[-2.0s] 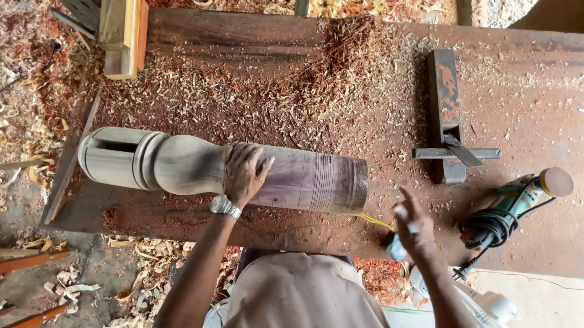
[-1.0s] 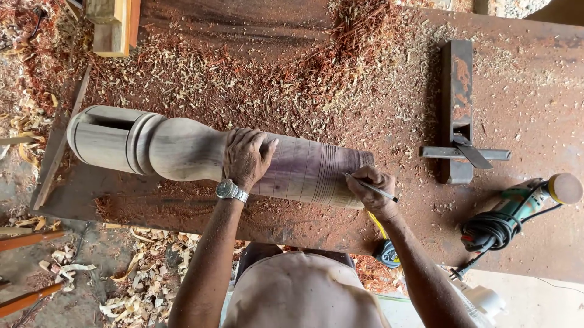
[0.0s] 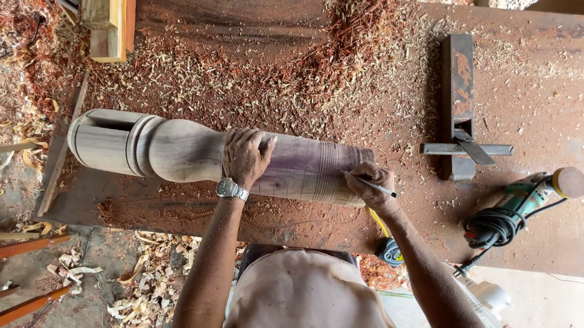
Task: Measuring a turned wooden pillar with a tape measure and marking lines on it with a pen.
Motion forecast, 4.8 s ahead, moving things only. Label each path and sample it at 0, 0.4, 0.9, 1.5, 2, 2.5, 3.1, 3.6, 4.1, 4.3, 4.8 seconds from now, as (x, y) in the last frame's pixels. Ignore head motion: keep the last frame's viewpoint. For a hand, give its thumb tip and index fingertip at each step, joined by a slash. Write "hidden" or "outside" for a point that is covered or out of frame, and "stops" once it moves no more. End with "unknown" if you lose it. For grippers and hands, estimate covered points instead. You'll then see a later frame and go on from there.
pen with black tip: (371, 184) (372, 182) (373, 182) (385, 179) (372, 177) stops
left hand: (275, 137)/(264, 137) (275, 137)/(264, 139) (276, 135)/(264, 139) (276, 132)/(262, 143) (275, 128)/(262, 139) (277, 126)/(261, 141) (277, 125)/(263, 138) stops
right hand: (347, 177)/(354, 180) (347, 177)/(353, 180) (348, 175)/(353, 177) (361, 167)/(364, 174) (350, 167)/(354, 173) stops

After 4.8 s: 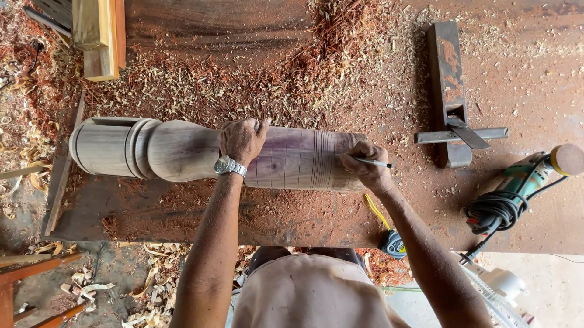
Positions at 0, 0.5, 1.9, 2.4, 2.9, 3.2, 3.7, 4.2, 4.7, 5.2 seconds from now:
right hand: (345, 156)/(351, 160) (344, 156)/(350, 159) (344, 158)/(353, 158) (350, 153)/(355, 159) (346, 147)/(351, 154) (348, 142)/(349, 150) (344, 145)/(349, 150) stops

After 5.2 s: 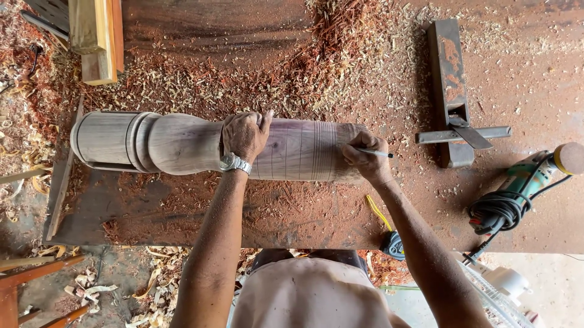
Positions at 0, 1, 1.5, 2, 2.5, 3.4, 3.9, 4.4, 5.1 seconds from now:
pen with black tip: (370, 151) (370, 151) (369, 150) (368, 149) (368, 149) (372, 150) (368, 139) stops
right hand: (345, 146)/(351, 150) (344, 146)/(350, 150) (344, 145)/(351, 149) (343, 143)/(350, 148) (343, 146)/(350, 150) (345, 138)/(350, 144) (344, 132)/(349, 137) stops

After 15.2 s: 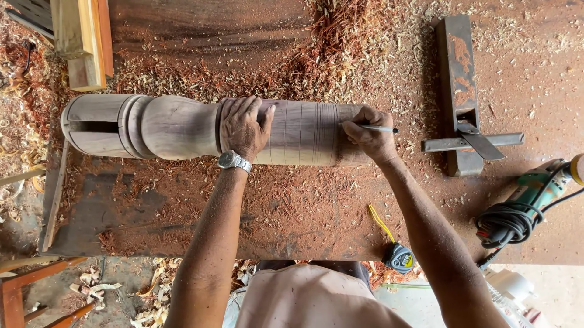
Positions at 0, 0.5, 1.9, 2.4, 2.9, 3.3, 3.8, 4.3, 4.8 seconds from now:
turned wooden pillar: (217, 129) (218, 128) (234, 123) stops
pen with black tip: (373, 128) (375, 125) (378, 122) (376, 122) (378, 119) stops
left hand: (273, 107)/(258, 99) (274, 105)/(259, 98) (277, 101)/(263, 95) (279, 100)/(264, 94) (279, 98)/(265, 93) (279, 96)/(265, 92) stops

